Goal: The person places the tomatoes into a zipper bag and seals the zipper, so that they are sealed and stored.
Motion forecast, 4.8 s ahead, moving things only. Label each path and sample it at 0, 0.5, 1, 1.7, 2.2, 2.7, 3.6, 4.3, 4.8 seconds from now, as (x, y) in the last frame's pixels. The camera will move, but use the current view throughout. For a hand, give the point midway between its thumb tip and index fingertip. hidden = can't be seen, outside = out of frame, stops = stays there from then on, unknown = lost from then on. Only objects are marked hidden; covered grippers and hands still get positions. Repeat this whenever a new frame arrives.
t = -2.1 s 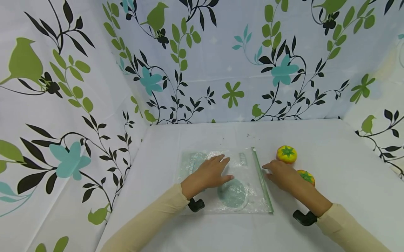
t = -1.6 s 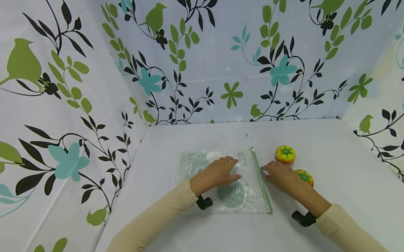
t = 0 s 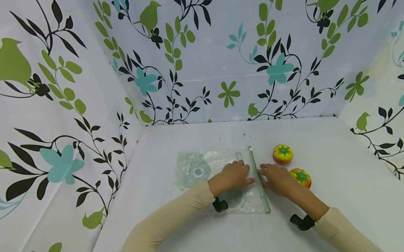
left hand: (247, 176) (251, 173) (249, 173) (241, 173) (233, 171) (226, 173) (222, 174) stops
right hand: (254, 178) (254, 179) (254, 179) (253, 179) (253, 180) (253, 180) (254, 179) (255, 173) (275, 164)

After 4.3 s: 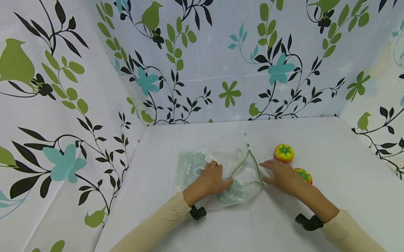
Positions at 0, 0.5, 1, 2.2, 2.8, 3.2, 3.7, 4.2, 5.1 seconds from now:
yellow-red tomato: (302, 177) (302, 177) (302, 177) (302, 177) (300, 180) (299, 180) (286, 173) (269, 169) (253, 169)
right hand: (256, 173) (276, 163) (294, 165) (302, 181) (301, 182) (300, 181) (286, 176) (269, 169) (254, 171)

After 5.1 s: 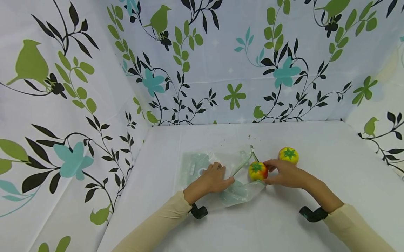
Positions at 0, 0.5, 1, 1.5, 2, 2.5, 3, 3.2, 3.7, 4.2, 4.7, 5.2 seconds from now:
yellow-red tomato: (258, 172) (253, 172) (248, 172) (246, 171) (243, 169) (241, 168) (237, 164) (236, 161) stops
right hand: (258, 173) (254, 173) (249, 172) (249, 175) (248, 172) (243, 176) (240, 175) (239, 174) (238, 174) (239, 173) (251, 167) (266, 151)

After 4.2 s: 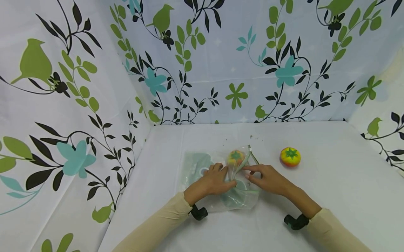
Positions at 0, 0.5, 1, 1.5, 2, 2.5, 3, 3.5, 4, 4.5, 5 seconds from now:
yellow-red tomato: (290, 157) (290, 157) (290, 157) (290, 157) (290, 157) (291, 157) (291, 157) (290, 157) (286, 156) (279, 158) (270, 163)
right hand: (241, 173) (253, 167) (268, 151) (282, 152) (288, 155) (289, 157) (290, 158) (289, 158) (285, 156) (278, 158) (270, 163)

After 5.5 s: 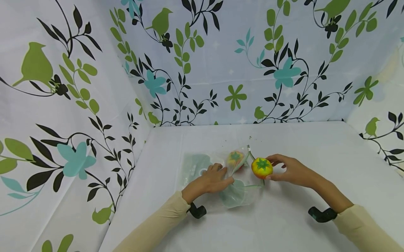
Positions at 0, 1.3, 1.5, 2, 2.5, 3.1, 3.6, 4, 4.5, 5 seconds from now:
yellow-red tomato: (262, 167) (247, 177) (246, 177) (242, 178) (241, 178) (243, 178) (246, 178) stops
left hand: (226, 172) (226, 171) (226, 171) (227, 171) (227, 171) (227, 169) (225, 165) (229, 149) (240, 146) (243, 148)
right hand: (262, 168) (249, 177) (248, 177) (242, 177) (241, 177) (246, 177) (263, 180) (260, 199) (254, 205) (257, 202)

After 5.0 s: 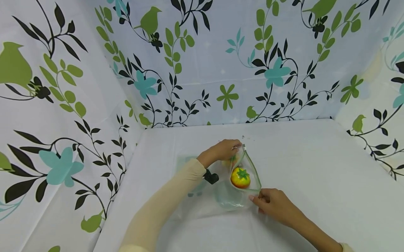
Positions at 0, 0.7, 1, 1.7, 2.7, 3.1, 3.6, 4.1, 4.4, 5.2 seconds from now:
clear zipper bag with green seal: (216, 185) (217, 194) (218, 197) (222, 196) (221, 196) stops
yellow-red tomato: (230, 161) (224, 165) (221, 168) (216, 170) (213, 172) (212, 171) (211, 171) (213, 173) stops
yellow-red tomato: (241, 178) (241, 177) (240, 178) (238, 170) (234, 173) (232, 171) (232, 170) (233, 172) (233, 173) (231, 175)
left hand: (236, 148) (226, 149) (220, 149) (205, 149) (199, 152) (195, 153) (194, 152) (195, 154) (196, 154) (198, 150)
right hand: (251, 202) (258, 192) (261, 186) (265, 177) (263, 174) (264, 172) (264, 172) (265, 173) (263, 170) (248, 162)

